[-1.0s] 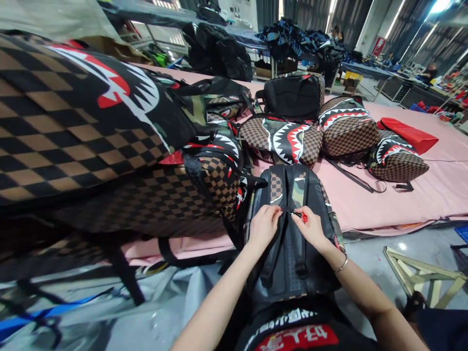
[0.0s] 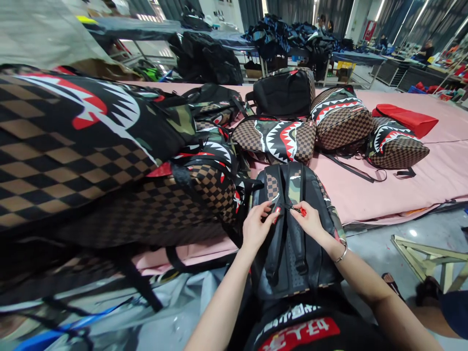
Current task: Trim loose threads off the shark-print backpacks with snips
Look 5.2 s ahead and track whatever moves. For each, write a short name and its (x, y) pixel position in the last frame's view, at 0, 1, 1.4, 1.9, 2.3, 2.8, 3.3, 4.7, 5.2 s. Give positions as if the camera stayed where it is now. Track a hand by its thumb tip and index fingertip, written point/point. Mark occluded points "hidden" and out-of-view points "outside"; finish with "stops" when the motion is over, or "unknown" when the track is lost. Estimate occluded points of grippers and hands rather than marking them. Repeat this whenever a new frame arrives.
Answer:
red-handled thread snips: (298, 210) (297, 213) (296, 212) (310, 215) (352, 211) (357, 209) (354, 220) (350, 198) (339, 188)
checkered shark-print backpack: (292, 232) (293, 232) (293, 233) (293, 232) (295, 235) (300, 231) (292, 195) (321, 195) (321, 199)
left hand: (276, 212)/(272, 204) (260, 215)/(259, 215) (276, 230)/(274, 225) (257, 231)/(253, 244) (255, 229)/(246, 223) (251, 237)/(245, 224) (234, 187)/(239, 176) (334, 161)/(326, 173) (333, 158)/(322, 175)
right hand: (293, 212)/(293, 211) (292, 216)/(293, 213) (293, 216)/(292, 212) (307, 217)/(302, 213) (347, 206)/(342, 209) (352, 209)/(345, 202) (346, 216)/(342, 207) (342, 201)/(339, 197) (346, 197)/(340, 204)

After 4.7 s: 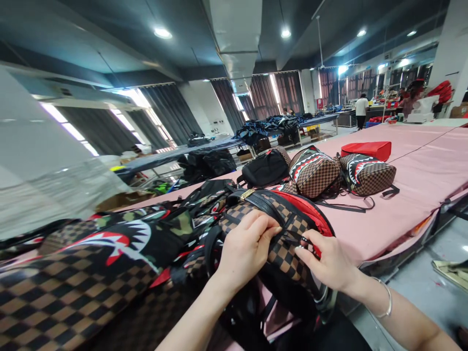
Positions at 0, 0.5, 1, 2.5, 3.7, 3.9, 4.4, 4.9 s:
red-handled thread snips: (307, 245) (296, 241) (311, 244) (250, 222) (262, 221) (266, 225) (265, 225) (263, 227)
checkered shark-print backpack: (278, 253) (275, 258) (267, 268) (262, 260) (259, 263) (266, 261) (268, 257) (270, 260)
right hand: (300, 251)/(300, 248) (300, 247)/(302, 253) (304, 244)/(296, 229) (240, 229)/(246, 223) (253, 226)/(259, 221) (259, 232)/(264, 227) (260, 231)/(263, 226) (256, 231)/(262, 229)

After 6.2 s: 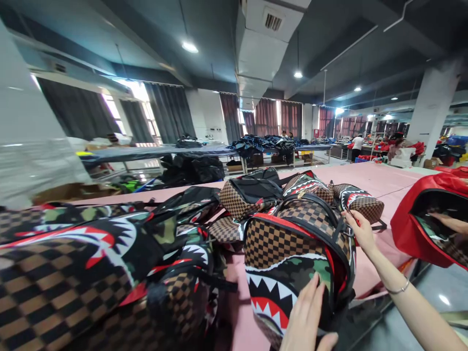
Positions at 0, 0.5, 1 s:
red-handled thread snips: (349, 215) (348, 224) (348, 270)
left hand: (336, 341)/(325, 289) (314, 328)/(319, 293) (269, 240)/(273, 220)
right hand: (347, 215)/(343, 217) (349, 221)/(344, 224) (338, 269)/(343, 250)

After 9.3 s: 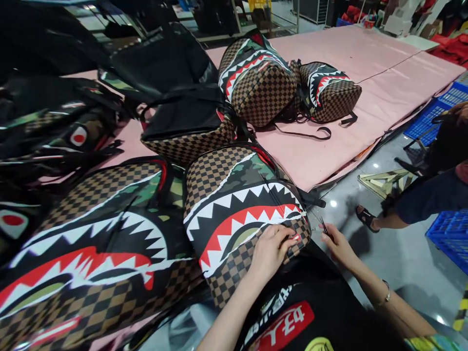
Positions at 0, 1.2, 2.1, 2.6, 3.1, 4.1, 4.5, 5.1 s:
red-handled thread snips: (326, 230) (316, 247) hidden hidden (322, 213) (311, 248) (305, 246) (307, 247)
checkered shark-print backpack: (245, 219) (244, 216) (251, 221) (249, 234) (245, 228) (243, 210) stops
left hand: (292, 238)/(293, 235) (296, 233)/(299, 236) (308, 241)/(308, 239) (273, 231)/(278, 226) (288, 281)/(294, 269) (290, 226)/(290, 236) (290, 229)/(290, 237) (289, 231)/(289, 240)
right hand: (320, 235)/(317, 227) (314, 251)/(312, 250) unknown

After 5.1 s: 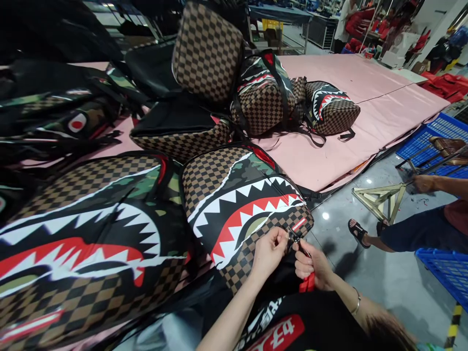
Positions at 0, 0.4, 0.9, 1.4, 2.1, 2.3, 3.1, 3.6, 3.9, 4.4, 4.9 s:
red-handled thread snips: (303, 253) (325, 216) (315, 216) (310, 217) (308, 223) (319, 208) (317, 208) (315, 209) (311, 209) (307, 213) (307, 215)
left hand: (287, 235)/(285, 245) (305, 263)/(310, 261) (293, 235)/(293, 232) (292, 232)/(292, 234) (293, 235)/(293, 239) (302, 250)/(303, 251) (290, 252)/(297, 253) stops
right hand: (301, 240)/(297, 250) (327, 220)/(324, 213) (319, 215)/(313, 215) (315, 217)/(309, 215) (309, 223)/(304, 222) (317, 213)/(313, 212) (318, 210)/(315, 211) (317, 210)/(315, 211) (313, 212)/(311, 214) (311, 214)/(306, 218) (309, 216)/(306, 220)

